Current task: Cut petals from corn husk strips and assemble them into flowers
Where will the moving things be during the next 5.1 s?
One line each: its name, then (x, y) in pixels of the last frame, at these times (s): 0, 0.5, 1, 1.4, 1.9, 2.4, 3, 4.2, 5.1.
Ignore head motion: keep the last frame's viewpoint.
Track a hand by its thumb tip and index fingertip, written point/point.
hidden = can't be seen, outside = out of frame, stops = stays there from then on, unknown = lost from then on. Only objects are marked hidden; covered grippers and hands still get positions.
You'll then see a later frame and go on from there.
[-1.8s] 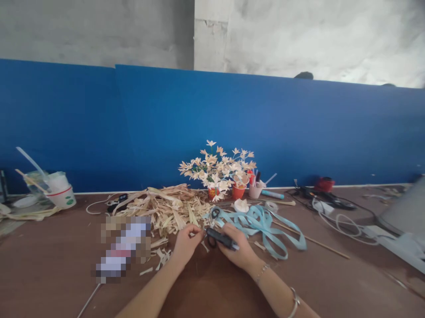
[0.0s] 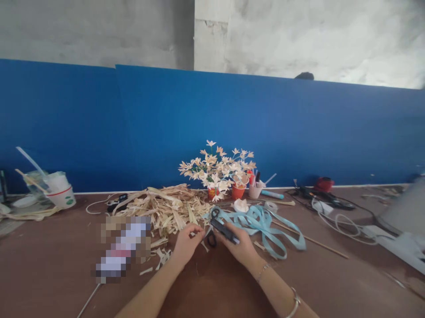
black hot glue gun: (225, 231) (290, 233) (315, 248) stops
small partly assembled corn husk flower: (203, 231) (202, 230) (191, 222) (187, 220) (188, 219) (188, 221) (194, 222) (197, 226) (198, 228)
left hand: (204, 232)/(204, 236) (203, 230)/(202, 234) (194, 222)/(194, 226) (188, 219)/(188, 222) (188, 219)/(189, 221) (190, 219)/(190, 223) (195, 223)/(194, 226) (197, 227)/(197, 232) (196, 230)/(197, 234)
right hand: (221, 236)/(222, 236) (288, 242)/(279, 229) unknown

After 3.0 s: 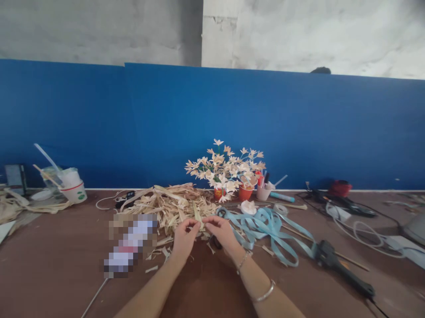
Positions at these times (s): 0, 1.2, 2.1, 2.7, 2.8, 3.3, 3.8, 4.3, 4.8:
small partly assembled corn husk flower: (199, 223) (202, 227) (203, 229) stops
left hand: (200, 223)/(200, 227) (202, 227)/(202, 233) (201, 230)/(202, 235) (203, 230)/(204, 233) (204, 230)/(204, 234) (205, 231)/(205, 236) (205, 229)/(205, 227) (207, 231)/(207, 231) (207, 232)/(207, 232)
right hand: (204, 224)/(204, 222) (208, 224)/(207, 224) (208, 226)/(206, 227) (213, 218)/(207, 214) (212, 218)/(206, 216) (210, 221)/(206, 218) (209, 220)/(208, 224) (209, 220)/(209, 224) (210, 220)/(212, 225)

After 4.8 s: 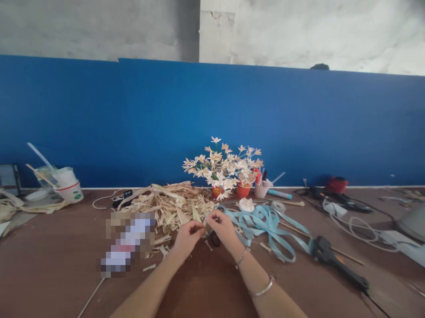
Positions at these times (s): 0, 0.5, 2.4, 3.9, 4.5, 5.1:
black hot glue gun: (327, 254) (327, 254) (298, 231) (217, 234) stops
right hand: (208, 218)/(210, 223) (207, 220)/(209, 223) (287, 232)/(288, 229) (220, 239)/(220, 238) stops

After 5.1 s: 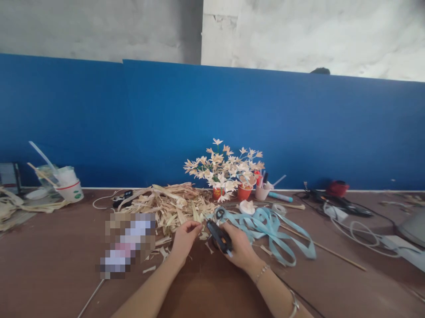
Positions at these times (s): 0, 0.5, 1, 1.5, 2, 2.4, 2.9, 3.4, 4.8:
black hot glue gun: (220, 237) (289, 226) (303, 238) (323, 254) stops
small corn husk petal: hidden hidden hidden (207, 232) (206, 223) (206, 224) (207, 225) (206, 224) hidden
right hand: (222, 244)/(221, 239) (292, 239)/(294, 228) (284, 234)/(286, 239) (211, 231)/(209, 233) (210, 224)/(208, 223) (208, 224)/(210, 225) (209, 226)/(211, 228) (210, 225)/(207, 224) (212, 226)/(208, 223)

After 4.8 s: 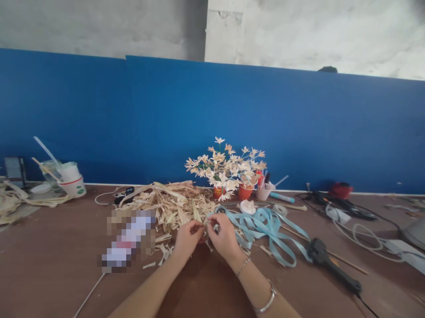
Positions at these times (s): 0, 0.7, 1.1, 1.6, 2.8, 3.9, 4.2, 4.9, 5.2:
black hot glue gun: (323, 256) (323, 256) (323, 256) (323, 256) (323, 256) (329, 246) (346, 237) (221, 233) (219, 235)
right hand: (212, 225)/(208, 222) (210, 226)/(209, 222) (210, 226)/(209, 229) (209, 226)/(208, 225) (212, 219)/(211, 224) (326, 252)/(332, 247) (316, 232)/(315, 229) (222, 237)/(219, 233) (221, 239)/(218, 236)

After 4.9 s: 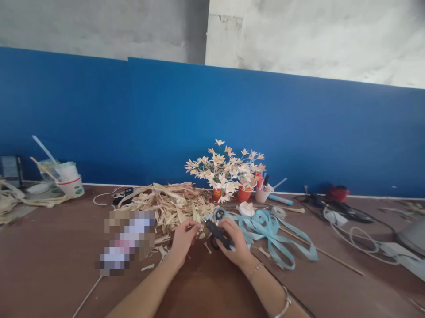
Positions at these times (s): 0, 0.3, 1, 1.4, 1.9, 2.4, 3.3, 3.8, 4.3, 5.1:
black hot glue gun: (220, 235) (218, 237) (217, 236) (217, 236) (217, 237) (217, 237) (226, 232) (273, 244) (320, 257) (320, 257)
small partly assembled corn husk flower: (200, 224) (200, 225) (201, 226) (201, 226) (201, 225) (201, 226) (205, 230) (199, 225) (193, 221) (192, 220)
left hand: (201, 223)/(199, 228) (201, 224)/(199, 229) (202, 224)/(200, 230) (202, 224)/(200, 230) (202, 224)/(200, 229) (202, 224)/(200, 230) (204, 231)/(203, 234) (201, 224)/(199, 228) (196, 219)/(195, 223) (194, 219)/(193, 221)

